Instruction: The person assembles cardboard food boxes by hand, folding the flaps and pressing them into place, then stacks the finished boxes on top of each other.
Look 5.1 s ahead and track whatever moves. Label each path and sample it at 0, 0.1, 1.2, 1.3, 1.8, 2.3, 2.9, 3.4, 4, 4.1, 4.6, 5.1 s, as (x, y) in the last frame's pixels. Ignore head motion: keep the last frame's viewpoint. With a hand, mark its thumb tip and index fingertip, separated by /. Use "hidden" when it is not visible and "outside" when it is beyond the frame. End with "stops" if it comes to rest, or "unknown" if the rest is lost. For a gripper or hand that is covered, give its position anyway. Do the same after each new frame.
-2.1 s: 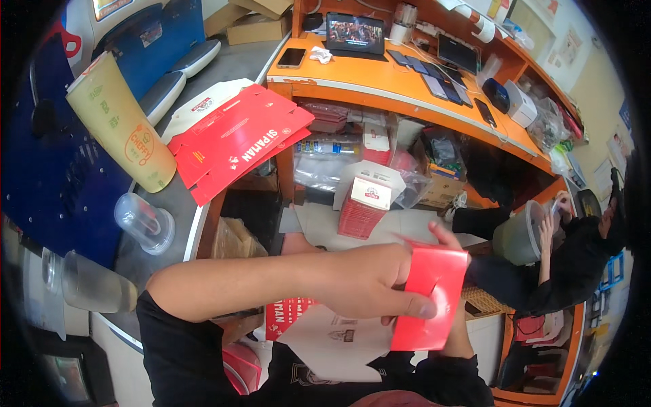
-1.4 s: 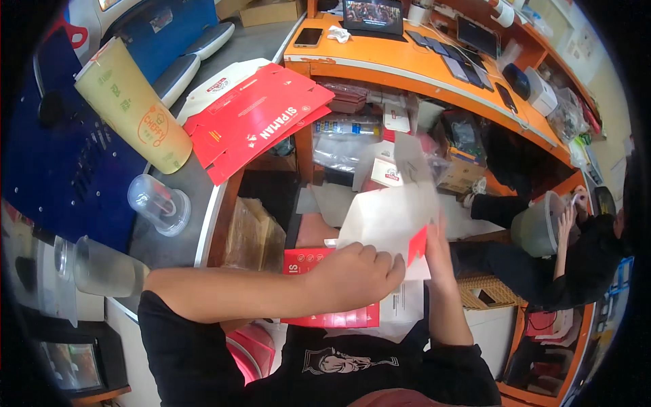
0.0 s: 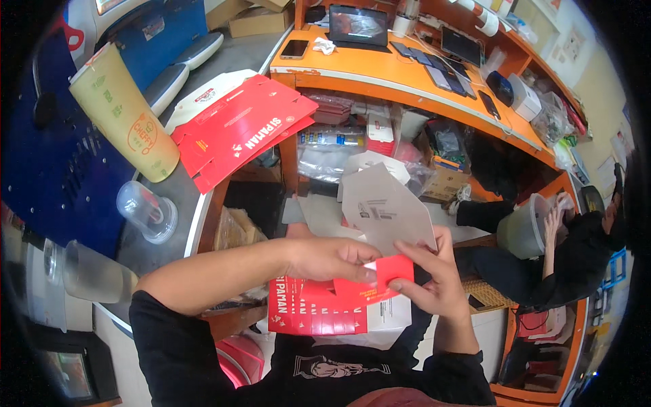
red and white cardboard food box: (384, 239) (382, 236) (369, 234) (369, 233) (374, 231) (367, 234) (378, 270) (371, 275) (403, 229) (402, 230) (390, 250) (389, 251)
left hand: (374, 277)/(383, 279) (370, 284)/(378, 286) (377, 219)/(382, 205) (367, 207)/(374, 199) (367, 216)/(374, 205) (374, 237)/(375, 221) (381, 256)/(394, 247) (379, 252)/(385, 256) (363, 238)/(352, 225) (349, 217)/(333, 208) (358, 222)/(349, 200) (357, 256)/(361, 198)
right hand: (389, 288)/(395, 253) (392, 284)/(397, 251) (355, 294)/(380, 263) (354, 288)/(376, 263) (368, 286)/(381, 277) (375, 269)/(384, 279) (358, 309)/(380, 272) (343, 304)/(376, 275) (374, 291)/(441, 251) (386, 293)/(450, 249) (416, 271)/(425, 241) (409, 275)/(407, 250)

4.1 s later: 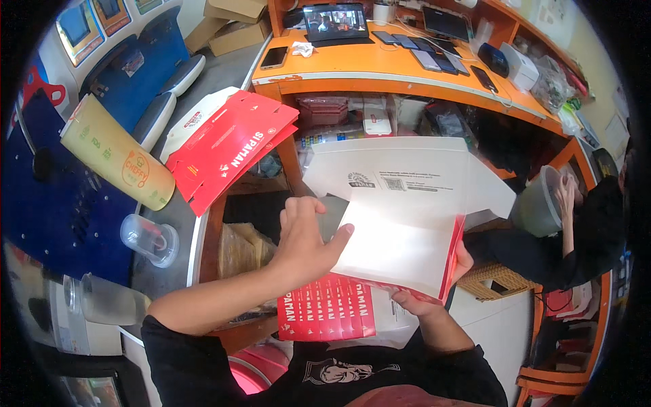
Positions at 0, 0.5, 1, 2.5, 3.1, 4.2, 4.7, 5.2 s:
red and white cardboard food box: (399, 229) (393, 249) (391, 250) (388, 246) (397, 304) (383, 290) (394, 283) (383, 295)
stack of nested red food boxes: (328, 307) (328, 307) (328, 307) (328, 307) (328, 307) (326, 309) (317, 296) (322, 297)
left hand: (341, 222)/(325, 214) (353, 225)/(344, 203) (353, 260)/(353, 199) (355, 288)/(360, 205) (379, 309)/(388, 256) (370, 290)/(372, 251) (371, 333)/(371, 309) (373, 336)/(376, 308)
right hand: (387, 297)/(453, 244) (423, 268)/(433, 234) (418, 272)/(414, 245) (430, 309)/(433, 279) (385, 335)/(380, 277) (387, 332)/(379, 324) (393, 326)/(386, 319) (383, 338)/(368, 330)

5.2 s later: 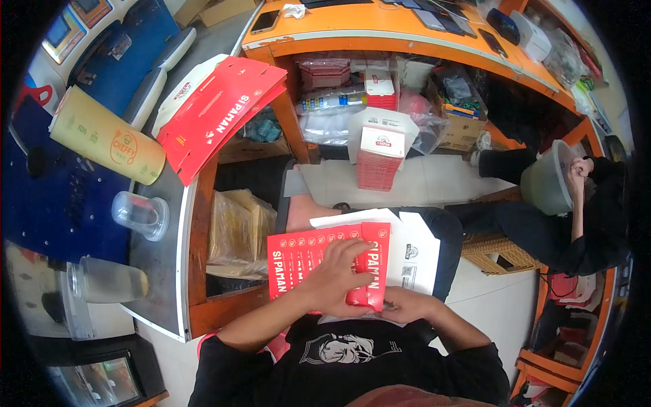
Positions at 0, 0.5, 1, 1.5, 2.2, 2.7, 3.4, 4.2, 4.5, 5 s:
red and white cardboard food box: (380, 265) (373, 264) (375, 269) (372, 271) (374, 274) (376, 272) (381, 272) (368, 269) stops
stack of nested red food boxes: (315, 265) (321, 273) (324, 274) (322, 276) (323, 278) (320, 276) stops
left hand: (367, 309)/(371, 278) (355, 228)/(355, 227) (357, 230)/(355, 227) (355, 231)/(353, 230) (356, 240)/(361, 235) (355, 235)/(360, 232) (359, 235)/(360, 236) (353, 239)/(354, 232) (354, 238)/(354, 233) (350, 233)/(354, 226)
right hand: (380, 310)/(365, 300) (377, 236)/(370, 215) (374, 232)/(370, 231) (371, 239)/(363, 230) (373, 240)/(373, 236) (374, 256)/(372, 231) (382, 239)/(375, 234) (367, 236)/(360, 232) (370, 237)/(364, 232) (361, 238)/(355, 227)

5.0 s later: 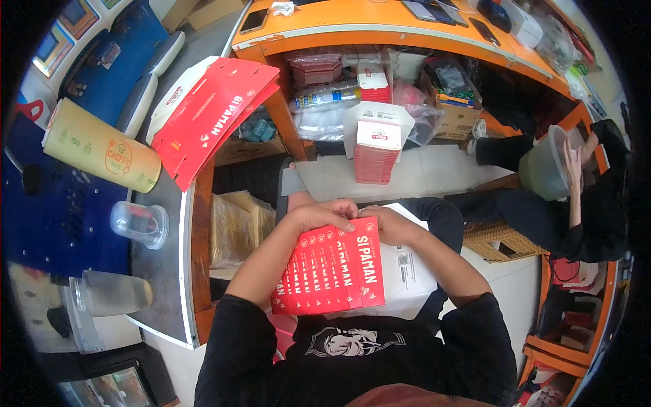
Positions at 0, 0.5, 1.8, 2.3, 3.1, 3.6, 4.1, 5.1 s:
red and white cardboard food box: (369, 261) (369, 264) (362, 262) (369, 276) (384, 271) (428, 255) (450, 259) (392, 271)
stack of nested red food boxes: (323, 270) (320, 274) (316, 274) (322, 285) (336, 276) (362, 250) (379, 249) (343, 267)
left hand: (351, 229)/(354, 222) (351, 230)/(352, 224) (358, 257)/(343, 216) (369, 244)/(349, 235) (385, 223)/(364, 227) (309, 236)/(281, 180) (321, 257)/(329, 214) (307, 257)/(308, 251)
right hand: (363, 233)/(356, 222) (359, 225)/(356, 224) (382, 279)/(368, 269) (377, 224)/(357, 230) (378, 235)/(374, 226) (413, 243)/(413, 224) (431, 252)/(437, 232) (382, 228)/(376, 220)

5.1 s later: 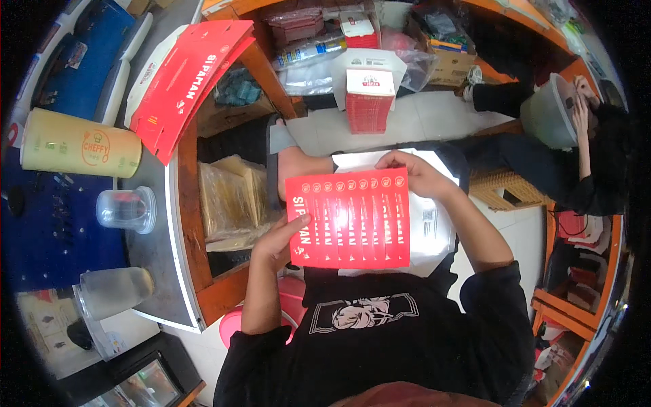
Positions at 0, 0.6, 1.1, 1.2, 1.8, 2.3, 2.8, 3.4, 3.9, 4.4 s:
stack of nested red food boxes: (348, 221) (348, 229) (346, 222) (345, 224) (347, 223) (348, 222) (348, 223) (332, 247) stops
red and white cardboard food box: (186, 81) (186, 81) (186, 81) (186, 81) (183, 66) (177, 68) (173, 66) (98, 11) (315, 94) (472, 40)
left hand: (308, 215)/(308, 209) (305, 223)/(313, 220) (217, 131)/(188, 120) (196, 101)/(170, 90) (196, 109)/(185, 97) (176, 96)/(175, 91) (175, 80)/(172, 84) (70, 67)/(69, 77) (262, 128)/(247, 91) (426, 114)/(321, 27)
right hand: (385, 176)/(378, 168) (390, 183)/(384, 178) (413, 174)/(395, 153) (413, 166)/(397, 149) (416, 160)/(407, 162) (417, 156)/(405, 163) (409, 167)/(404, 163) (418, 129)/(411, 125) (426, 137)/(464, 103) (556, 166)/(567, 134)

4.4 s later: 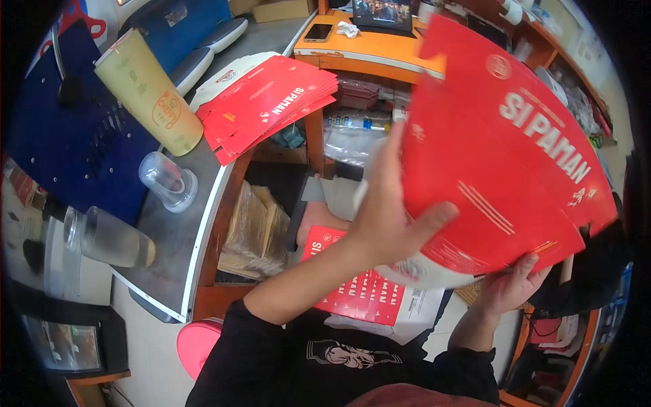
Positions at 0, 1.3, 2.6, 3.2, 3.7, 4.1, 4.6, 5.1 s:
red and white cardboard food box: (493, 163) (524, 234) (524, 269) (510, 279) (390, 243) (381, 251) (378, 257) (382, 258)
left hand: (452, 205)/(406, 126) (512, 206)/(516, 181) (493, 326)/(493, 317) (484, 344)/(481, 329) (399, 293)/(401, 290) (405, 307)/(416, 293) (402, 313)/(408, 301) (391, 311)/(401, 302)
right hand: (532, 259)/(547, 236) (502, 242)/(530, 225) (560, 279)/(562, 257) (591, 274)/(590, 273) (467, 271)/(479, 221) (423, 300)/(433, 282) (420, 295)/(413, 288) (410, 311)/(406, 296)

